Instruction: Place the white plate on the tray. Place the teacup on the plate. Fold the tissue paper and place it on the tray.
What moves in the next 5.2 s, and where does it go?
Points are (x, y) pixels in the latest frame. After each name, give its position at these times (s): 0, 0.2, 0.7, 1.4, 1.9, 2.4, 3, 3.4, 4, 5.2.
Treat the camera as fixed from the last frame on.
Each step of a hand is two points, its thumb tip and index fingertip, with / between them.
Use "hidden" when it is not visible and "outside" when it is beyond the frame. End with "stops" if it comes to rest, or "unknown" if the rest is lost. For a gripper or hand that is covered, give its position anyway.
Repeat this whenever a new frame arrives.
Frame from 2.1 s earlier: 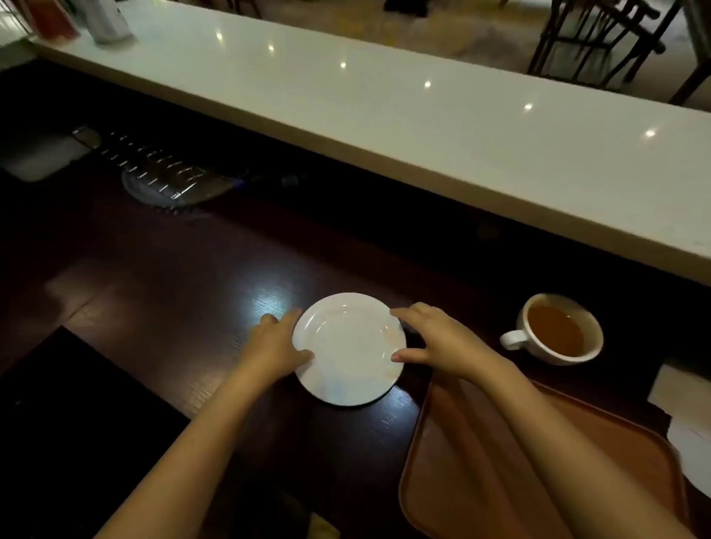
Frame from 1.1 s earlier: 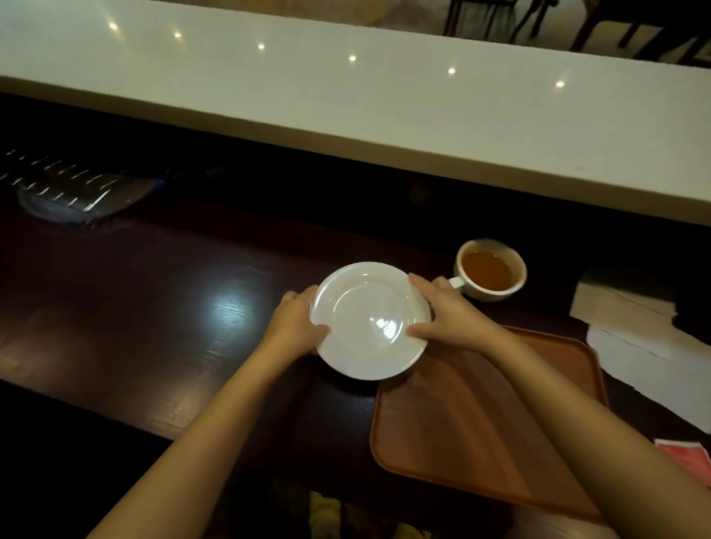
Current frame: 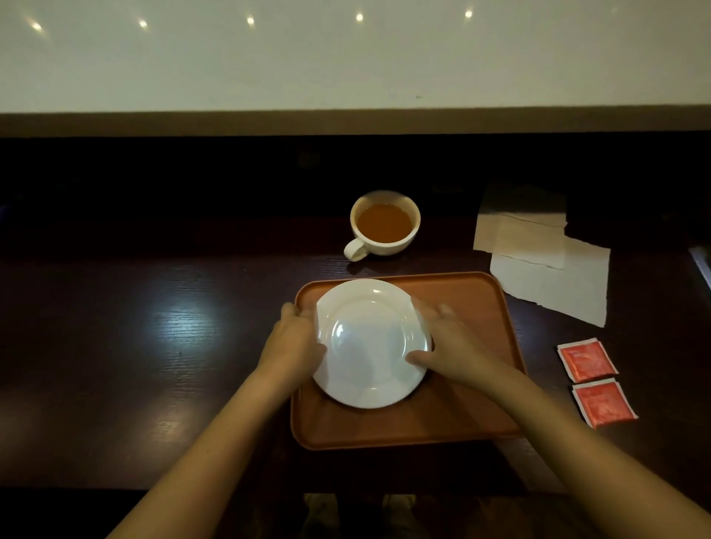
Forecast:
white teacup: (384, 222) (384, 222) (384, 222) (385, 219) (386, 234) (371, 310) (363, 333) (369, 341) stops
left hand: (319, 341)/(313, 309) (320, 343)/(312, 304) (328, 336)/(310, 295) (383, 251)/(360, 205) (380, 272)/(359, 217) (364, 358)/(346, 281) (350, 376)/(345, 299) (346, 349)/(331, 268) (520, 268)/(522, 231) (542, 259)/(538, 261)
right hand: (403, 352)/(403, 291) (402, 352)/(402, 291) (401, 348)/(409, 292) (388, 247)/(405, 198) (390, 269)/(411, 212) (371, 355)/(400, 285) (349, 381)/(392, 310) (368, 386)/(413, 304) (555, 271)/(561, 251) (550, 268)/(544, 262)

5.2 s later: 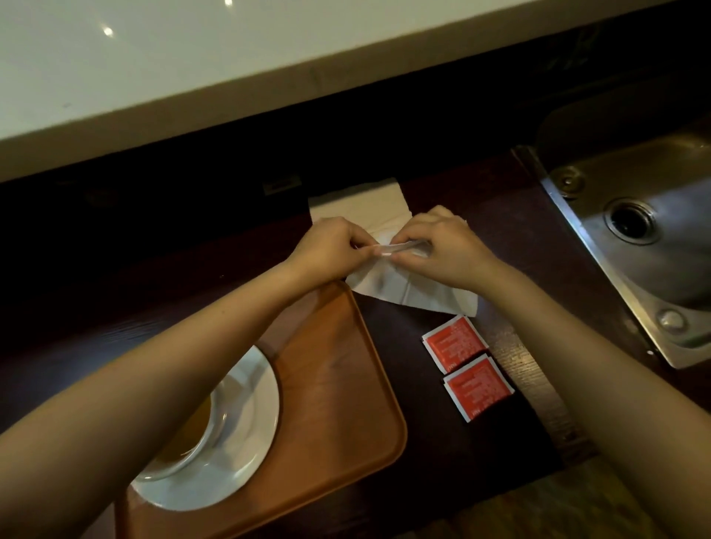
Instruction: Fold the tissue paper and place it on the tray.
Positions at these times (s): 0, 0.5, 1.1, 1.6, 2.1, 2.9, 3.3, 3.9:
white tissue paper: (367, 214) (378, 247) (372, 231) (372, 220) (351, 227) (320, 371) (309, 360) (309, 360)
white tissue paper: (414, 283) (414, 283) (414, 283) (414, 283) (414, 283) (414, 283) (414, 283) (405, 257)
left hand: (380, 246)/(381, 246) (373, 223)/(377, 225) (369, 264)/(364, 242) (351, 222)/(356, 219) (312, 230)/(326, 213) (329, 404)/(302, 363) (329, 404)/(317, 369) (460, 292)/(433, 267)
right hand: (390, 253)/(387, 246) (397, 220)/(391, 223) (379, 199)/(370, 200) (385, 240)/(377, 225) (361, 187)/(357, 173) (304, 321)/(295, 297) (306, 321)/(288, 283) (468, 262)/(438, 245)

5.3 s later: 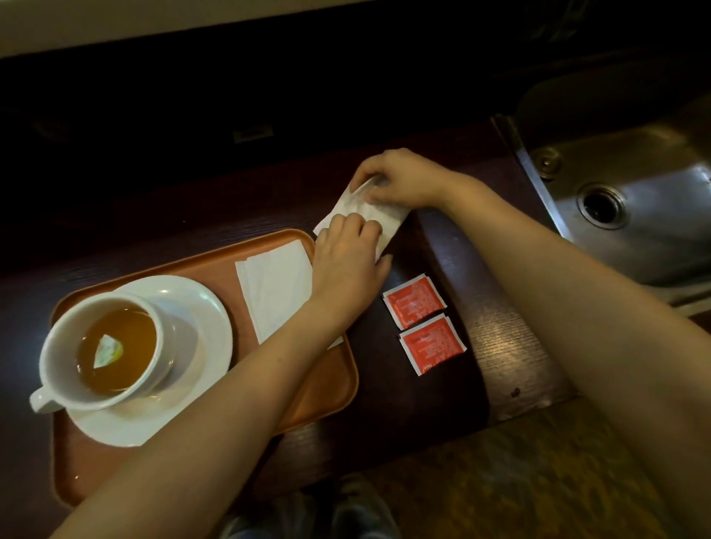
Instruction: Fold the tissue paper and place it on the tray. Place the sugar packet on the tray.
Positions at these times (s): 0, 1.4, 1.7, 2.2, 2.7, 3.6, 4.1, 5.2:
white tissue paper: (364, 214) (311, 278) (293, 318) (284, 307) stops
red sugar packets: (423, 323) (423, 323) (423, 323) (423, 323) (423, 323) (427, 323) (429, 293) (353, 305)
left hand: (388, 247)/(376, 226) (274, 291)/(271, 271) (277, 339)/(255, 317) (272, 341)/(237, 315) (325, 346)/(313, 325) (445, 362)/(424, 318) (426, 318)/(422, 277) (342, 303)/(339, 284)
right hand: (371, 194)/(350, 188) (293, 217)/(299, 218) (250, 258)/(264, 262) (260, 250)/(259, 239) (346, 252)/(341, 240) (445, 365)/(450, 320) (433, 316)/(444, 275) (358, 335)/(348, 273)

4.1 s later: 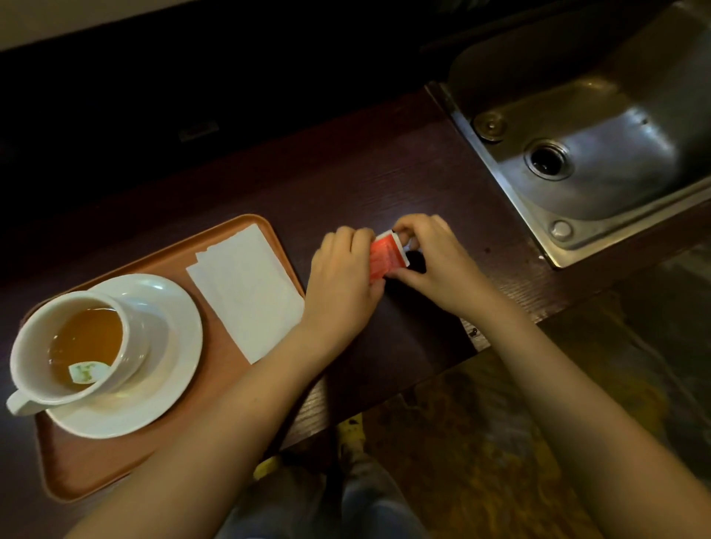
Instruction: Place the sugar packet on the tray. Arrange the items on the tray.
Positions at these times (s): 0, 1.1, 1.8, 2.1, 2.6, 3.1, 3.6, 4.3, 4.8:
white tissue paper: (251, 290) (251, 290) (251, 290) (251, 290) (251, 290) (260, 285) (251, 281) (248, 269) (249, 265)
red sugar packets: (384, 256) (309, 275) (287, 349) stops
left hand: (382, 277)/(372, 238) (295, 269)/(290, 253) (290, 366)/(265, 324) (292, 368)/(269, 328) (240, 345)/(227, 313) (205, 282)/(192, 247) (184, 240)/(196, 228) (216, 249)/(187, 224) (214, 242)/(196, 225)
right hand: (388, 275)/(392, 235) (313, 296)/(297, 242) (293, 369)/(269, 329) (293, 366)/(268, 329) (294, 287)/(284, 264) (244, 242)/(236, 220) (239, 235)/(228, 208) (235, 215)/(243, 218) (239, 210)/(247, 216)

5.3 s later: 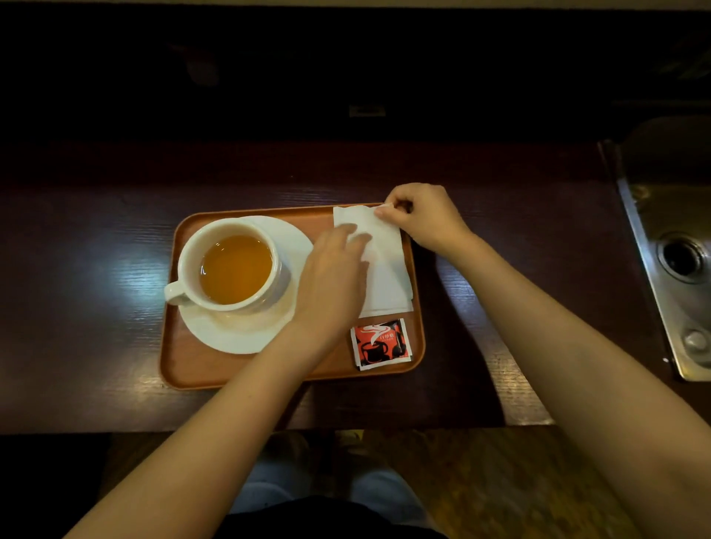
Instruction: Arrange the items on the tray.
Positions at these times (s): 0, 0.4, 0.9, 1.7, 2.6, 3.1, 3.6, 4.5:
white tissue paper: (382, 307) (382, 307) (382, 307) (382, 307) (373, 262) stops
white tissue paper: (374, 258) (372, 252) (383, 236) (375, 264) (374, 260) stops
red sugar packets: (381, 343) (381, 343) (381, 343) (381, 343) (381, 343) (381, 343) (378, 346) (331, 381)
left hand: (362, 257)/(364, 224) (361, 263)/(350, 222) (359, 245)/(352, 225) (348, 287)/(337, 237) (345, 290)/(349, 257) (355, 341)/(352, 300) (363, 345)/(367, 315) (190, 308)/(176, 262)
right hand: (376, 208)/(385, 217) (375, 194)/(379, 208) (394, 170)/(391, 191) (382, 207)/(383, 215) (376, 254)/(374, 230) (384, 335)/(375, 302) (385, 352)/(379, 317) (269, 294)/(262, 234)

